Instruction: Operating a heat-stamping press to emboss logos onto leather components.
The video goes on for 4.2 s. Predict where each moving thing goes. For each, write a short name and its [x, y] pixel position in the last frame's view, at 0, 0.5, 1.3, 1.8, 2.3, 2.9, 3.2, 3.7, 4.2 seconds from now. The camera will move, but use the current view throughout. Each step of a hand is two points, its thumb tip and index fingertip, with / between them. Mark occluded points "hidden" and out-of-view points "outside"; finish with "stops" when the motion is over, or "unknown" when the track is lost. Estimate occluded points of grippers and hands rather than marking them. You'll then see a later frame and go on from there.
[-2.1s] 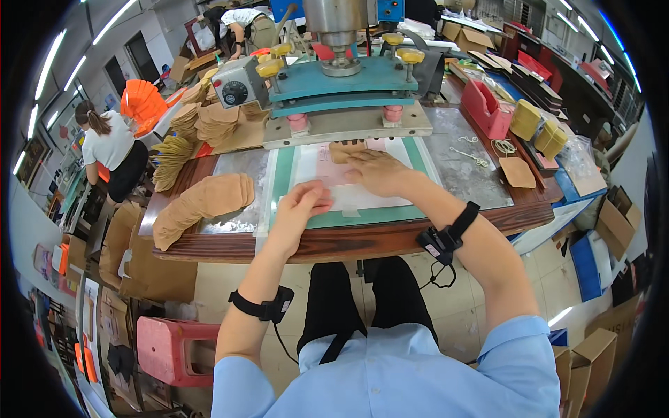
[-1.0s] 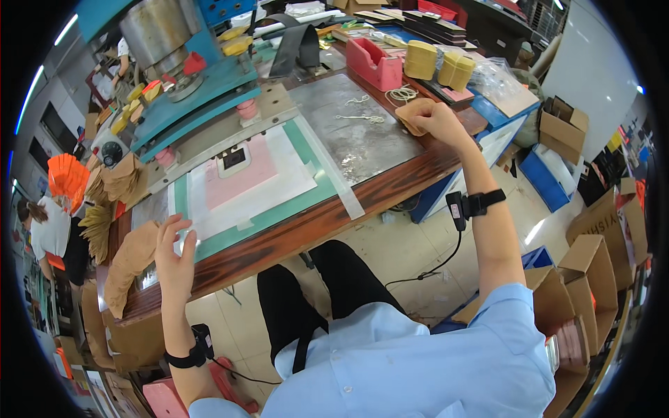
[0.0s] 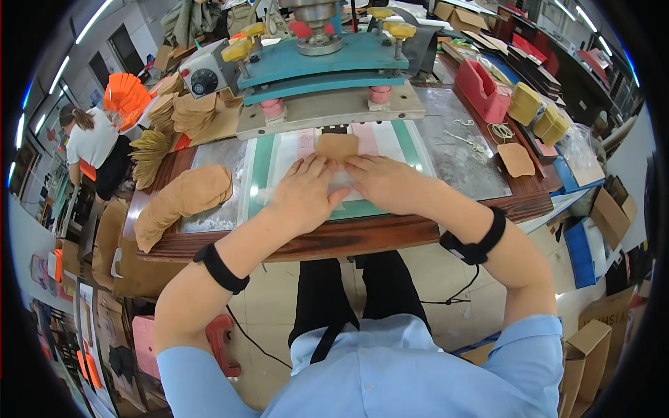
tan leather piece: [337, 146] [334, 136] stops
left hand: [345, 193]/[329, 161] [338, 175]/[326, 147] [331, 170]/[322, 150] [331, 168]/[322, 150] [322, 165]/[320, 148] [322, 166]/[320, 150] [320, 165]/[317, 150] [346, 319]/[346, 319] [282, 219]/[292, 211]
right hand: [359, 188]/[351, 167] [360, 165]/[349, 150] [367, 160]/[352, 149] [373, 157]/[355, 147] [371, 153]/[357, 149] [370, 155]/[357, 150] [368, 156]/[358, 149] [403, 292]/[393, 292] [420, 199]/[407, 191]

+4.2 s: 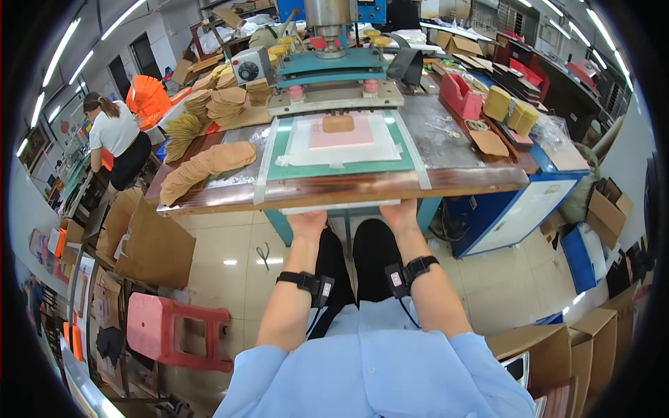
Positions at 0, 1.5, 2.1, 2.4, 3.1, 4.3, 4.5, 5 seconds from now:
left hand: [292, 192]/[301, 184] [286, 190]/[298, 178] [287, 189]/[298, 178] [289, 189]/[300, 179] [286, 190]/[299, 177] [287, 189]/[299, 179] [287, 191]/[298, 180] [319, 202]/[330, 206]
right hand: [408, 179]/[396, 172] [406, 177]/[391, 168] [403, 178]/[390, 169] [404, 178]/[391, 168] [403, 177]/[391, 169] [403, 177]/[388, 168] [404, 178]/[389, 168] [372, 189]/[365, 192]

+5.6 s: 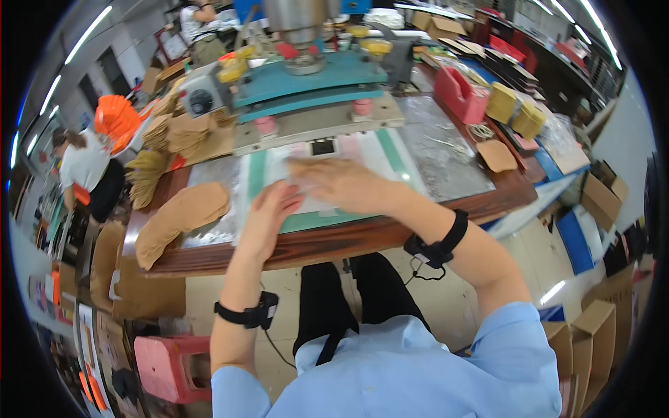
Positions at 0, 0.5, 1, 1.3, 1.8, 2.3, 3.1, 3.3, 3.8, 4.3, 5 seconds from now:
tan leather piece: [306, 169] [200, 206] stops
small stack of tan leather pieces: [497, 157] [497, 157] [490, 150] [488, 153] [493, 140] [463, 157] stops
tan leather piece: hidden hidden hidden hidden hidden hidden [408, 171] [360, 182] [333, 161] [318, 150] [319, 150]
left hand: [281, 187]/[289, 184] [187, 190]/[180, 179] [271, 212]/[270, 197] [277, 219]/[278, 206] [280, 222]/[279, 210] [278, 224]/[279, 210] [300, 226]/[305, 214] [330, 232]/[330, 215] [341, 210]/[328, 176] [321, 186]/[305, 161] [319, 186]/[309, 162]
right hand: [316, 195]/[300, 177] [477, 153]/[484, 151] [484, 158]/[490, 151] [481, 167]/[491, 150] [494, 156]/[499, 148] [462, 169]/[467, 168] [410, 153]/[410, 159] [364, 197]/[363, 188] [352, 201]/[343, 179] [329, 181]/[327, 161] [339, 176]/[336, 159]

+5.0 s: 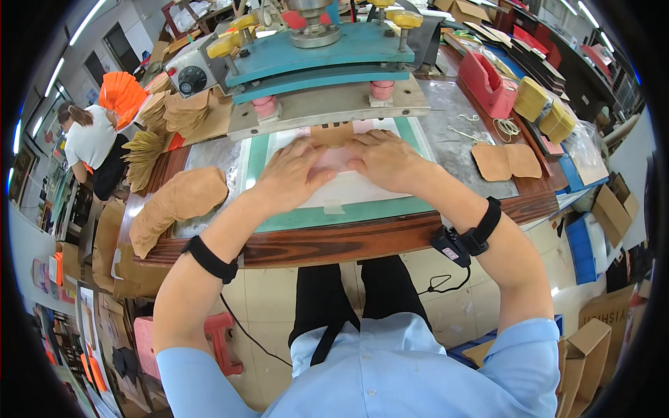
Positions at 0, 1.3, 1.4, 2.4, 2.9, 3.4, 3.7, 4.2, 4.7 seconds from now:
left hand: [330, 175]/[320, 146] [307, 245]/[313, 240] [317, 275]/[321, 270] [267, 216]/[278, 199] stops
right hand: [353, 164]/[351, 145] [389, 252]/[369, 241] [394, 280]/[374, 272] [415, 195]/[401, 182] stops

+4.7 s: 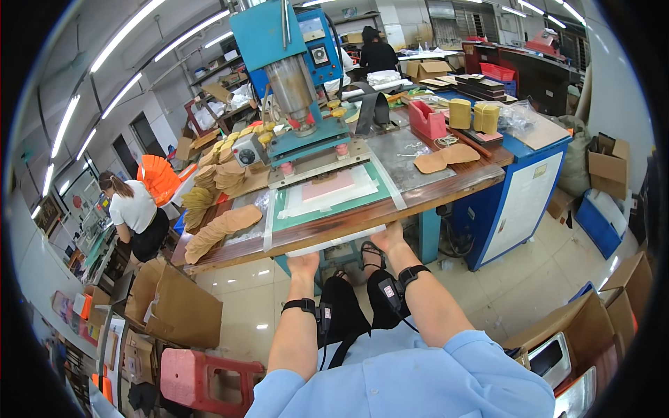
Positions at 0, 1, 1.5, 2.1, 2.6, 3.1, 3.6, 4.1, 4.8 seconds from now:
tan leather piece: [325, 179] [325, 179] [325, 179] [325, 179] [325, 178] [297, 213] [248, 215] stops
tan leather piece: hidden hidden hidden hidden hidden hidden [431, 164] [329, 180] [325, 180]
left hand: [290, 244]/[296, 230] [289, 243]/[296, 230] [290, 243]/[296, 229] [306, 256]/[320, 255] [298, 208]/[307, 211] [278, 207]/[281, 208] [276, 212]/[274, 203] [319, 220]/[317, 208] [323, 202]/[318, 188]
right hand: [389, 211]/[377, 205] [389, 211]/[377, 203] [390, 210]/[377, 204] [382, 243]/[375, 245] [325, 195]/[325, 188] [341, 213]/[336, 205] [430, 167]/[433, 169] [333, 180]/[337, 182] [337, 197]/[335, 189]

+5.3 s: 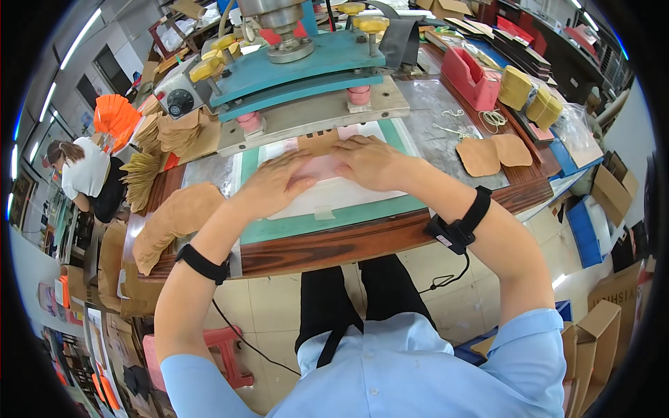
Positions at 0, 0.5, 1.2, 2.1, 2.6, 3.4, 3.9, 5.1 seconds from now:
left hand: [313, 182]/[308, 156] [313, 181]/[307, 157] [312, 171]/[306, 158] [318, 276]/[331, 284] [260, 230]/[269, 210] [260, 227]/[268, 206] stops
right hand: [339, 171]/[336, 152] [341, 166]/[340, 154] [354, 154]/[343, 149] [383, 262]/[373, 262] [409, 196]/[388, 183] [406, 194]/[387, 180] stops

